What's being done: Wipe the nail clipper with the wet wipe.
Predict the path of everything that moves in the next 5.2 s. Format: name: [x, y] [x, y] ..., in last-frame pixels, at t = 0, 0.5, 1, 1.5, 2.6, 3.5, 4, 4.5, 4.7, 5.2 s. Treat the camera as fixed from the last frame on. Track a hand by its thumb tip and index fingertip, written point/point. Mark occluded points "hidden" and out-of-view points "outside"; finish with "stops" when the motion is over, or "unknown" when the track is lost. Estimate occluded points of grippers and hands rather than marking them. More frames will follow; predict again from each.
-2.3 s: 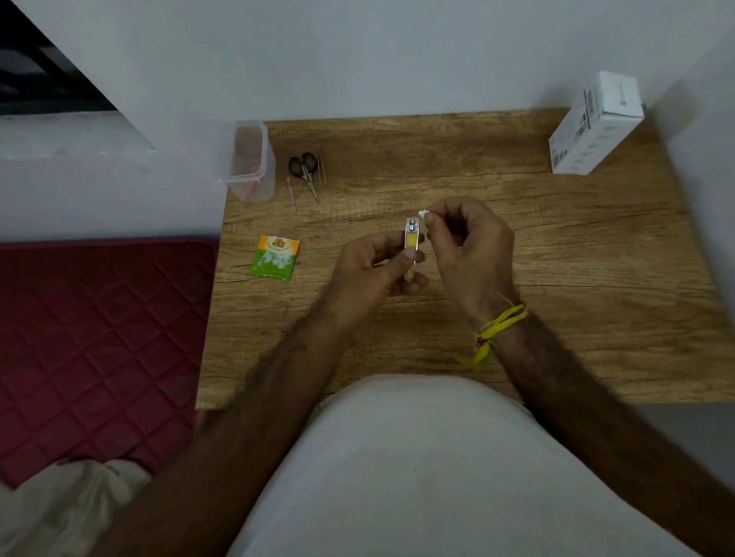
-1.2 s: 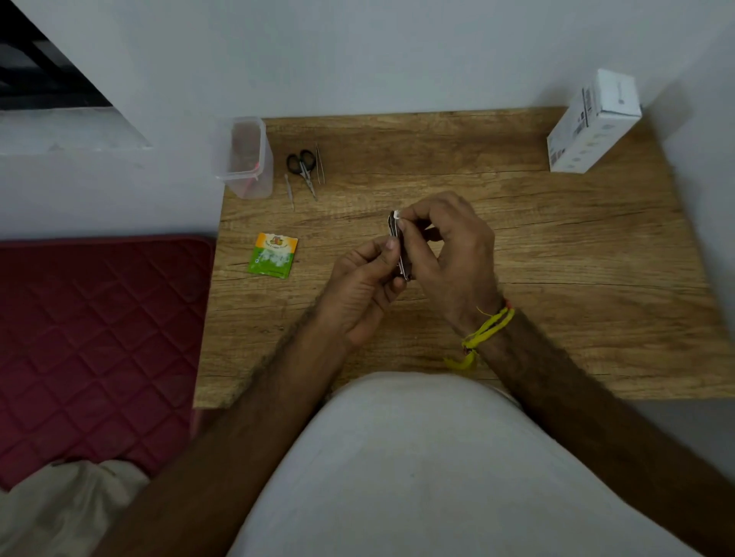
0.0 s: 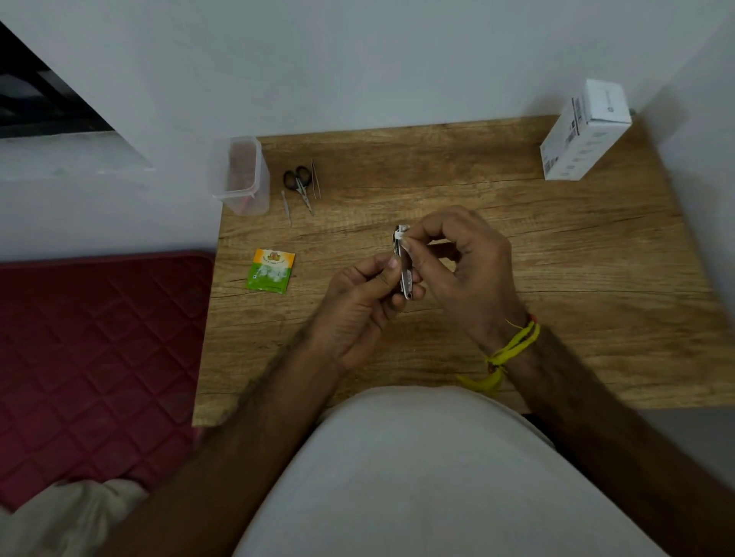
small white wet wipe: [401, 235] [401, 237] [397, 238] [397, 241] [402, 233] [404, 238] [401, 245] [399, 249] [401, 250] [396, 256]
right hand: [414, 242]/[414, 242] [416, 243]/[414, 244] [415, 244]/[411, 242] [415, 246]/[415, 246] [417, 237]/[415, 239] [414, 248]/[412, 247] [415, 251]/[414, 248] [414, 254]/[413, 251] [411, 256]/[410, 254] [409, 258]/[408, 257]

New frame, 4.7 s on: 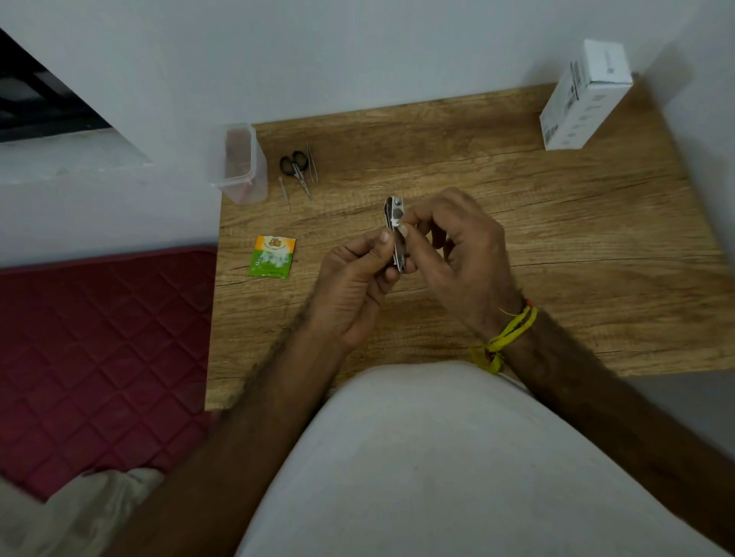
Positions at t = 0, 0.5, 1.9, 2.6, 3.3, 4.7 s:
silver and yellow nail clipper: [396, 235] [396, 231] [388, 224] [386, 221] [388, 217] [388, 214]
small white wet wipe: [397, 224] [393, 231] [386, 239] [385, 242] [388, 247] [394, 233]
left hand: [393, 240]/[407, 236] [394, 239]/[409, 233] [388, 235]/[401, 228] [383, 228]/[397, 225] [382, 223]/[396, 220] [386, 222]/[396, 222]
right hand: [408, 229]/[407, 227] [406, 231]/[405, 230] [399, 241]/[395, 240] [398, 247]/[394, 245] [401, 252]/[398, 248] [406, 235]/[406, 235]

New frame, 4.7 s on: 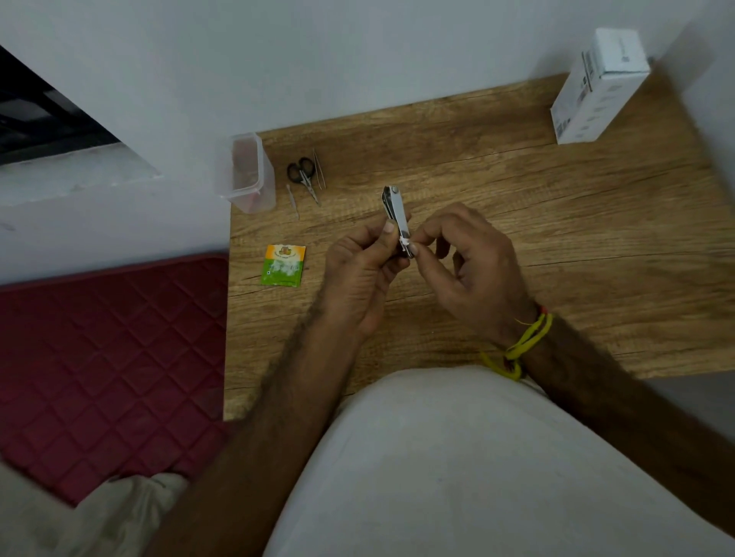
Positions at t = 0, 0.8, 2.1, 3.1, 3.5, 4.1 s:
silver and yellow nail clipper: [399, 222] [407, 226] [417, 229] [416, 232] stops
small white wet wipe: [405, 241] [413, 231] [421, 210] [417, 206] [414, 206] [413, 198]
left hand: [397, 229]/[407, 229] [402, 234]/[410, 230] [414, 237]/[410, 222] [414, 244]/[414, 223] stops
right hand: [418, 242]/[418, 242] [420, 236]/[424, 238] [424, 222]/[425, 221] [424, 214]/[426, 213] [429, 207]/[429, 209] [428, 202]/[424, 203]

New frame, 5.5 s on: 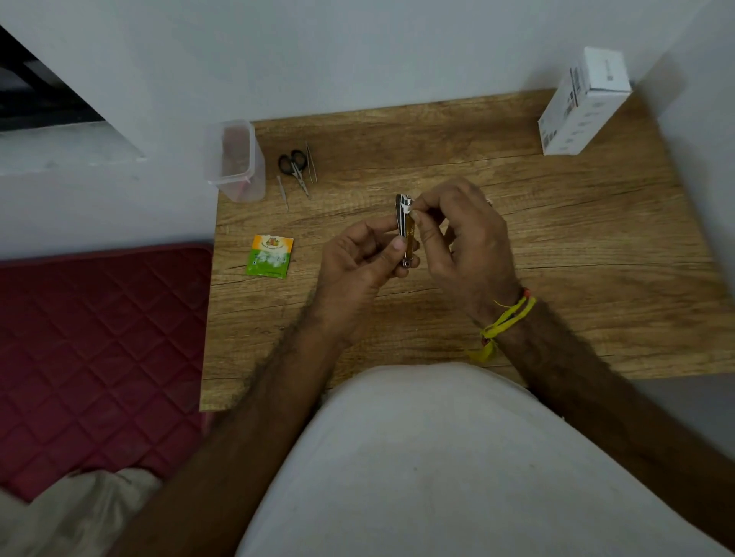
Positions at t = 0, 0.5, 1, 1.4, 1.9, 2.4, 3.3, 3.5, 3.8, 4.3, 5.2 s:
silver and yellow nail clipper: [405, 231] [403, 227] [401, 226] [403, 229] [402, 227] [391, 224] stops
small white wet wipe: [408, 209] [402, 210] [400, 215] [404, 217] [399, 228] [396, 231] [393, 236] [398, 235] [397, 235] [397, 240] [410, 217]
left hand: [402, 244]/[404, 222] [404, 241]/[405, 223] [400, 241]/[403, 223] [401, 242]/[405, 223] [397, 246]/[403, 225] [391, 243]/[390, 220] [382, 221]/[392, 218] [382, 219]/[391, 215] [382, 216]/[389, 213] [381, 216]/[389, 212] [386, 222]/[379, 205]
right hand: [418, 211]/[418, 213] [417, 212]/[418, 211] [416, 219]/[416, 216] [419, 219]/[417, 217] [415, 228]/[413, 227] [411, 233]/[408, 229] [409, 240]/[407, 239] [413, 241]/[411, 239] [412, 241]/[411, 240] [411, 244]/[407, 242] [420, 219]/[418, 219]

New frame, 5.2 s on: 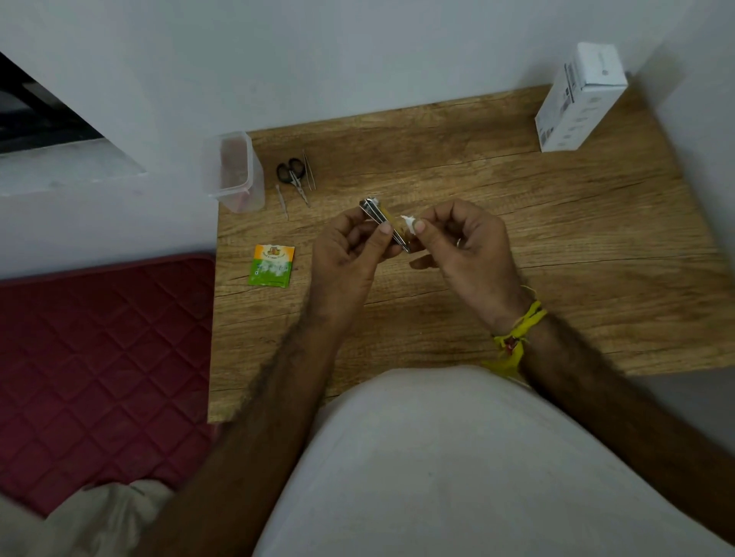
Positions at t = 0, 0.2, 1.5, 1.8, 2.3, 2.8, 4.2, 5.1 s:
silver and yellow nail clipper: [387, 225] [386, 223] [398, 231] [394, 240] [387, 250] [395, 232] [398, 260] [406, 259]
small white wet wipe: [409, 223] [406, 224] [437, 212] [425, 220] [427, 195] [416, 207] [417, 202] [419, 193]
left hand: [385, 228]/[378, 212] [390, 233]/[373, 211] [373, 212]/[376, 202] [369, 222]/[374, 224] [379, 224]/[390, 229] [384, 220]/[398, 227] [392, 241]/[410, 233] [400, 241]/[413, 231]
right hand: [419, 224]/[417, 224] [417, 226]/[413, 228] [441, 218]/[431, 219] [431, 223]/[424, 226] [437, 198]/[434, 201] [432, 209]/[431, 210] [434, 206]/[431, 207] [437, 202]/[431, 200]

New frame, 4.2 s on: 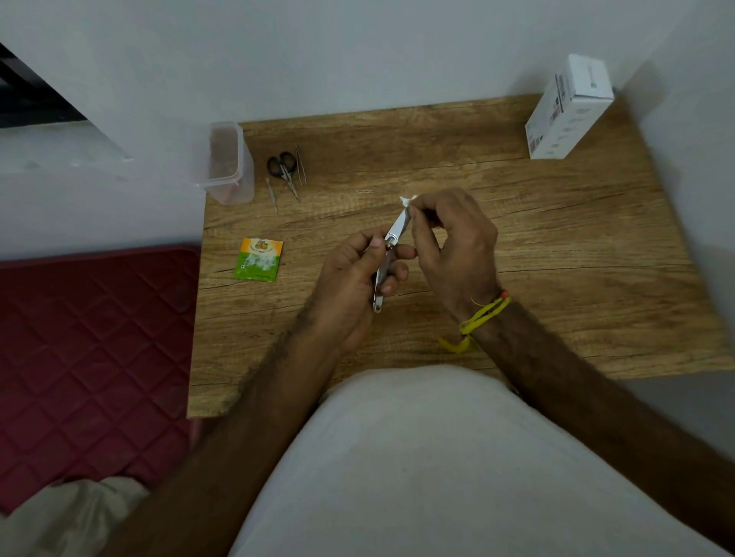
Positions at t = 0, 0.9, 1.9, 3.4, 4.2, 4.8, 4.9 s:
small white wet wipe: [408, 201] [410, 192] [410, 194] [400, 207] stops
right hand: [425, 206]/[421, 206] [427, 201]/[422, 200] [425, 201]/[418, 204] [412, 209]/[409, 212] [413, 216]/[411, 217] stops

